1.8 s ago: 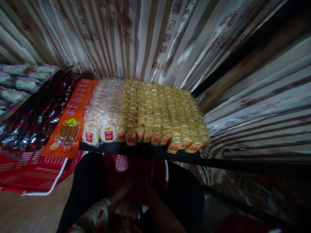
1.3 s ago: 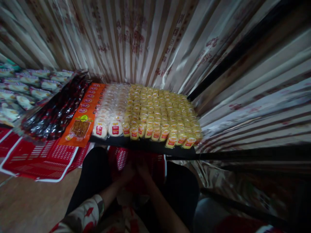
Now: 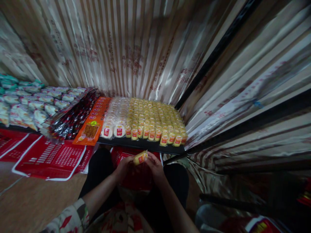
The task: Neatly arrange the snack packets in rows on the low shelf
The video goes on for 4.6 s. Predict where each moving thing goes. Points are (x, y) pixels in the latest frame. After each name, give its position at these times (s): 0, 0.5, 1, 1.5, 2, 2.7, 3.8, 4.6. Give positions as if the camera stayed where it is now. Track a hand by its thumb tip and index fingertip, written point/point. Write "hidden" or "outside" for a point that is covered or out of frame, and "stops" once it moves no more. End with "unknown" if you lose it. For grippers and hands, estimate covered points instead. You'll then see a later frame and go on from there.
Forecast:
small yellow snack packet with red label: (140, 157) (150, 153) (156, 142) (158, 139) (159, 138) stops
left hand: (134, 158)/(139, 162) (146, 157)/(148, 154) (152, 147)/(154, 143) (155, 143)/(155, 139) (155, 140)/(155, 139) (157, 140)/(156, 143) (162, 142)/(162, 143) (160, 143)/(160, 144)
right hand: (145, 158)/(145, 153) (151, 155)/(151, 152) (160, 147)/(161, 142) (167, 145)/(165, 141) (167, 146)/(165, 141) (166, 146)/(166, 140) (175, 146)/(177, 140) (172, 143)/(180, 138)

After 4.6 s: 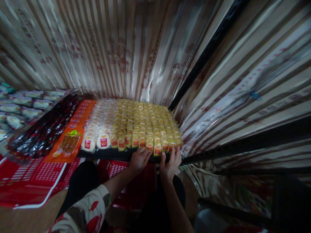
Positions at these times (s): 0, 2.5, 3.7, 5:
right hand: (164, 153)/(173, 146) (165, 140)/(176, 137) stops

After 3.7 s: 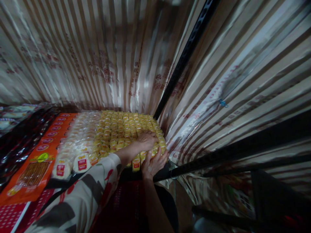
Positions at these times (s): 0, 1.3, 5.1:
left hand: (154, 142)/(157, 143) (156, 136)/(155, 137) unknown

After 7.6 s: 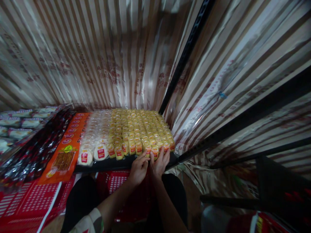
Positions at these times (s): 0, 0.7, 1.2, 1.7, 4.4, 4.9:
left hand: (146, 161)/(152, 160) (146, 161)/(151, 161) (146, 161)/(151, 161) (145, 158)/(150, 160) (142, 159)/(144, 154) (140, 157)/(144, 153)
right hand: (152, 152)/(164, 147) (154, 156)/(161, 151) (155, 155)/(160, 149) (149, 152)/(165, 148) (159, 148)/(165, 144) (147, 155)/(164, 150)

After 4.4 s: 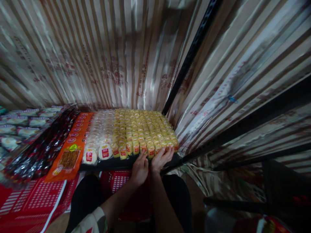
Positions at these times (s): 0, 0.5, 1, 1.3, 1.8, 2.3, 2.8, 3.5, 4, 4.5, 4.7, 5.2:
left hand: (146, 159)/(148, 154) (144, 157)/(148, 153) (143, 161)/(147, 157) (139, 157)/(145, 154) (141, 147)/(143, 139) (141, 146)/(145, 140) (142, 145)/(145, 139) (142, 138)/(142, 132) (144, 137)/(144, 133) (143, 137)/(144, 135) (144, 137)/(144, 136) (145, 138)/(143, 138)
right hand: (163, 149)/(169, 145) (151, 156)/(168, 150) (147, 151)/(165, 148) (146, 149)/(165, 147) (145, 148)/(165, 147) (144, 148)/(165, 147) (144, 148)/(165, 147) (144, 148)/(165, 147) (144, 148)/(165, 147) (145, 149)/(164, 147) (145, 149)/(165, 147) (147, 154)/(163, 149)

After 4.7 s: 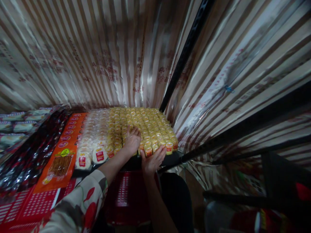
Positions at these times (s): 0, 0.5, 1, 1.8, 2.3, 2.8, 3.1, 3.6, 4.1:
left hand: (141, 138)/(141, 135) (141, 138)/(140, 138) (142, 139)/(140, 138) (140, 139)/(140, 137) (138, 139)/(140, 137) (139, 136)/(138, 129) (140, 135)/(140, 131) (140, 134)/(139, 131) (141, 134)/(138, 128)
right hand: (142, 150)/(163, 147) (145, 156)/(160, 150) (145, 159)/(150, 150) (137, 151)/(152, 142) (139, 149)/(153, 141) stops

